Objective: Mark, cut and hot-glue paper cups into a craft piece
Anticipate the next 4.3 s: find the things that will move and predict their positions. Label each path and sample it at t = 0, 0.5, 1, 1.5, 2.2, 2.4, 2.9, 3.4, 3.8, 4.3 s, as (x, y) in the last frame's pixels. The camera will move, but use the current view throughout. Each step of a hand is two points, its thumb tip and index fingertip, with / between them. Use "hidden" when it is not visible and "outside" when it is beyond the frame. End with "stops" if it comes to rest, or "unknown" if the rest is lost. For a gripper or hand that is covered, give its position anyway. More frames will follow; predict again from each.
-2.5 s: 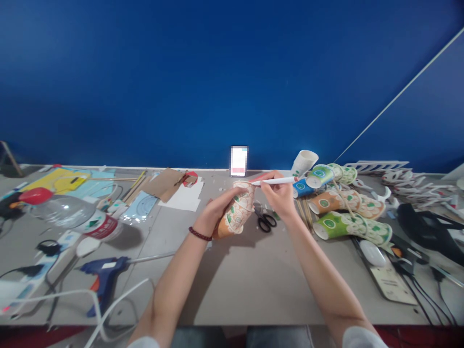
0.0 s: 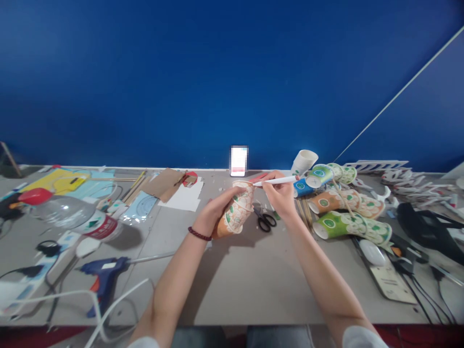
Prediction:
right hand: (264, 184)/(263, 185) (264, 184)/(263, 185) (267, 180)/(268, 181) (268, 175)/(271, 177) (260, 179)/(260, 179) stops

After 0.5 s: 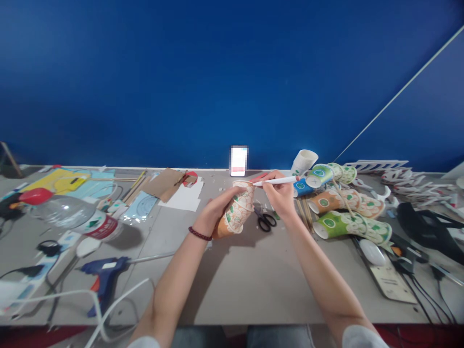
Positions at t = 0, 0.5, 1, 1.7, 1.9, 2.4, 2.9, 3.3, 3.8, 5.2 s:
right hand: (264, 184)/(263, 185) (267, 179)/(268, 181) (269, 175)/(271, 176) (261, 179)/(260, 179) (260, 179)/(259, 180) (261, 180)/(260, 180) (262, 181)/(261, 182) stops

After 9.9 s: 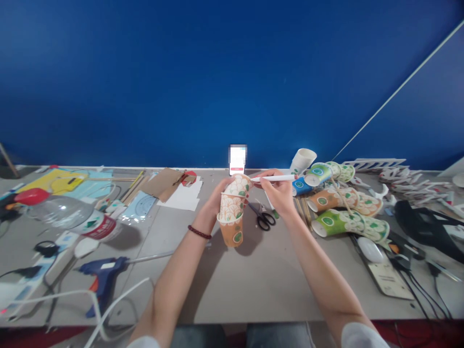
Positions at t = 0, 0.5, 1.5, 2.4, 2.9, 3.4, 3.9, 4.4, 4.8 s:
orange patterned paper cup craft piece: (232, 210) (232, 210) (232, 210) (237, 210) (243, 213) (241, 213) stops
white marker pen: (274, 178) (275, 178) (275, 178) (277, 176) (273, 177) (270, 178) (265, 181) stops

